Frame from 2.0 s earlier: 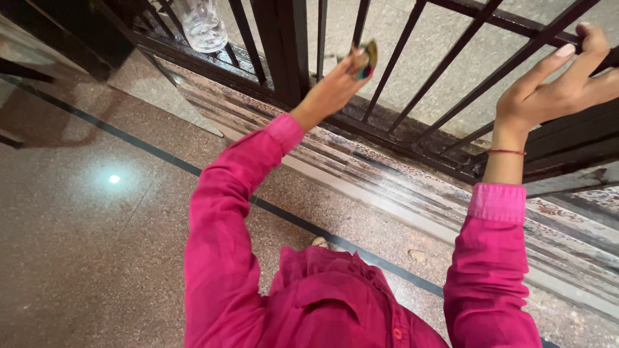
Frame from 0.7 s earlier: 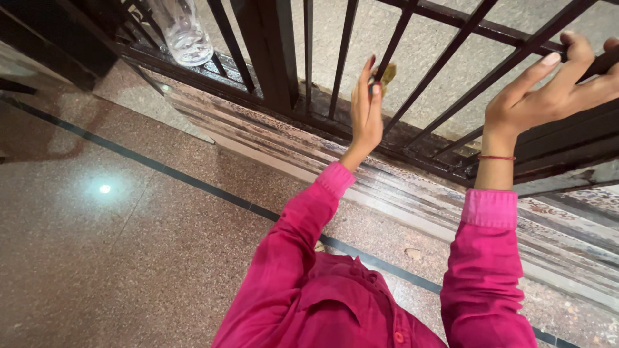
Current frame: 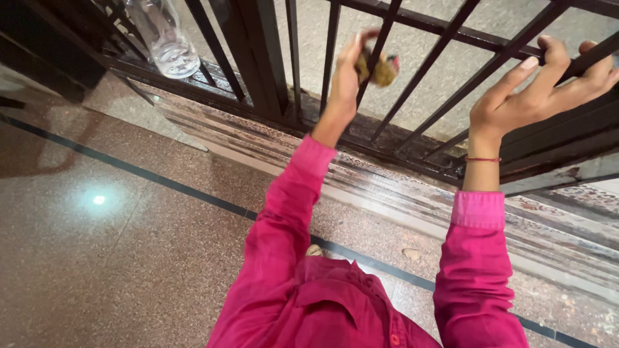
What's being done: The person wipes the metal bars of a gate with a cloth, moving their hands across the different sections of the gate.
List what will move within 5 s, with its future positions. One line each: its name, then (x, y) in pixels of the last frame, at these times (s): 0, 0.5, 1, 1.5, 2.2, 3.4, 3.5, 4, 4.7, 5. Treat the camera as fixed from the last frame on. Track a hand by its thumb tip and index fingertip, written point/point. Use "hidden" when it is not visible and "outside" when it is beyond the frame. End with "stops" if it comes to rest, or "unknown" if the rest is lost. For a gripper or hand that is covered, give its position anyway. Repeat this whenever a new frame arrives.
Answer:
multicolored cloth rag: (379, 68) (386, 62) (394, 62) (366, 105) (369, 106) (443, 76) (443, 76) (453, 71) (403, 122) (389, 135)
left hand: (353, 41)/(378, 37) (368, 17)/(396, 38) (374, 30)/(389, 22) (365, 96)/(358, 87) (384, 131)/(386, 116) (468, 41)/(464, 51) (475, 47)/(450, 61) (461, 48)/(444, 43) (410, 109)/(401, 108) (382, 135)/(382, 121)

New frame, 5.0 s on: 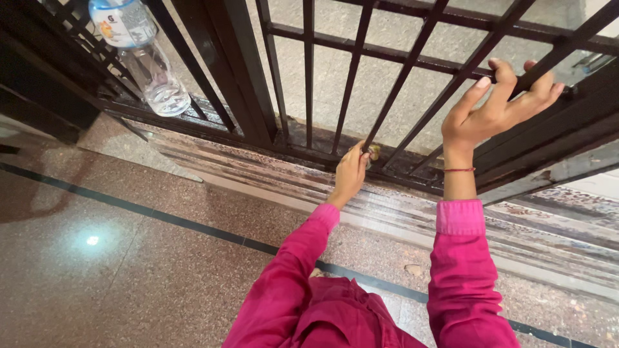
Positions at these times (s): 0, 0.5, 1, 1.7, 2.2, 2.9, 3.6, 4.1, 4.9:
multicolored cloth rag: (372, 152) (350, 155) (430, 103) (441, 108) (421, 160) (400, 145) (432, 103) (404, 135) (402, 141)
left hand: (366, 152)/(365, 139) (352, 164)/(354, 155) (434, 110)/(443, 91) (422, 50)/(437, 29) (419, 51)/(436, 31) (421, 51)/(436, 30) (423, 51)/(436, 30) (420, 51)/(434, 31) (424, 49)/(440, 27)
right hand: (487, 80)/(491, 64) (484, 80)/(489, 61) (439, 114)/(479, 66) (469, 79)/(475, 83) (432, 164)/(442, 149) (409, 151)/(419, 140) (443, 111)/(462, 94) (432, 128)/(408, 120) (432, 119)/(410, 120)

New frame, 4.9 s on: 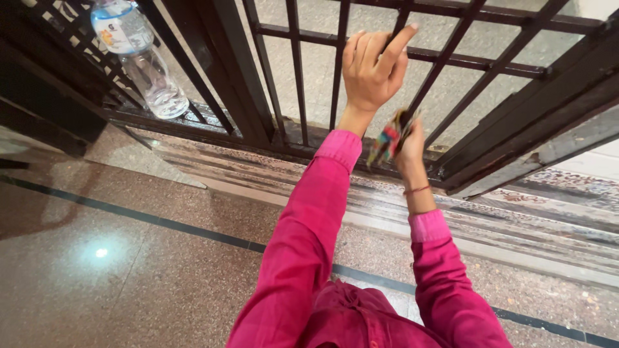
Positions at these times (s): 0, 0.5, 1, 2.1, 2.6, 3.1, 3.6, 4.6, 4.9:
multicolored cloth rag: (392, 136) (380, 151) (453, 148) (463, 95) (417, 151) (448, 121) (438, 174) (445, 162) (512, 109)
right hand: (419, 114)/(398, 116) (405, 139)/(398, 151) (466, 136)/(469, 142) (472, 97)/(482, 94) (441, 137)/(424, 129) (486, 96)/(461, 99) (446, 172)/(451, 161) (443, 164)/(444, 158) (532, 110)/(549, 92)

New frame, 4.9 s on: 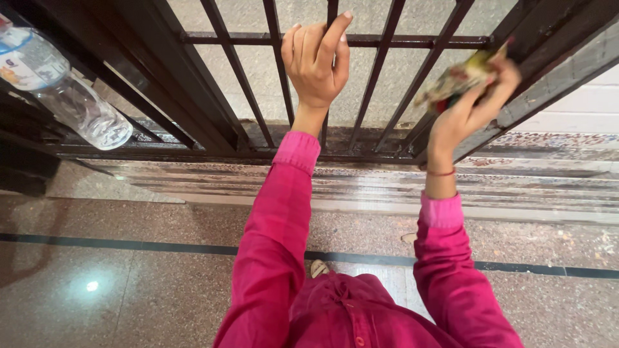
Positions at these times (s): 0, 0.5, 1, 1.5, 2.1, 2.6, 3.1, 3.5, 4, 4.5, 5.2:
multicolored cloth rag: (462, 81) (399, 159) (474, 98) (455, 65) (462, 70) (504, 65) (502, 63) (526, 23) (511, 17) (473, 47) (453, 53)
right hand: (481, 79)/(494, 59) (406, 159)/(409, 149) (478, 99)/(487, 91) (456, 67)/(463, 25) (473, 66)/(488, 34) (511, 56)/(516, 32) (508, 52)/(514, 23) (494, 44)/(489, 24) (479, 52)/(475, 26) (480, 44)/(472, 14) (451, 51)/(451, 21)

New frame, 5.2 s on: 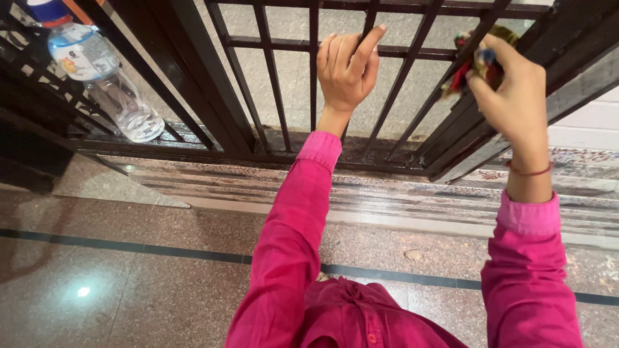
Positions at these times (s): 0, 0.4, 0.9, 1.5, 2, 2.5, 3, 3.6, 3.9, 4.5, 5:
multicolored cloth rag: (480, 64) (452, 114) (480, 54) (473, 57) (447, 106) (420, 82) (420, 60) (423, 56) (440, 90) (518, 28) (513, 32)
right hand: (478, 61)/(479, 34) (462, 113)/(468, 95) (489, 77)/(487, 52) (486, 71)/(480, 56) (447, 119)/(458, 106) (429, 103)/(429, 83) (427, 79)/(428, 53) (427, 69)/(432, 48) (443, 92)/(449, 80) (582, 50)/(552, 21) (570, 50)/(544, 18)

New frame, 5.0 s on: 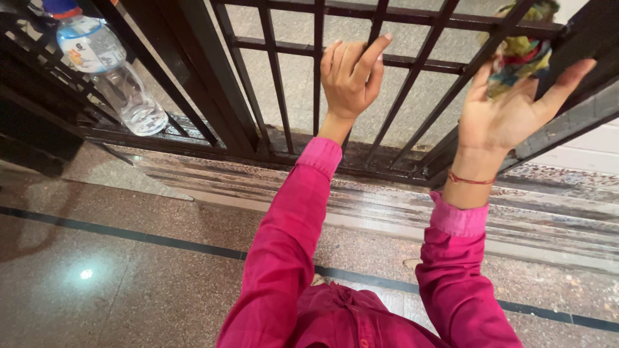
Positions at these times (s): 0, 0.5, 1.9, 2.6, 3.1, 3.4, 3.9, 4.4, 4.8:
multicolored cloth rag: (518, 50) (508, 44) (455, 27) (386, 113) (393, 72) (388, 71) (394, 97) (388, 125) (387, 125)
left hand: (376, 52)/(386, 34) (377, 52)/(386, 32) (375, 48)/(384, 29) (378, 52)/(387, 31) (366, 63)/(372, 39) stops
right hand: (575, 73)/(551, 38) (532, 57)/(536, 34) (526, 54)/(479, 25) (396, 120)/(395, 107) (388, 108)/(391, 73) (387, 94)/(382, 80) (405, 104)/(398, 89) (412, 125)/(403, 113) (406, 132)/(403, 115)

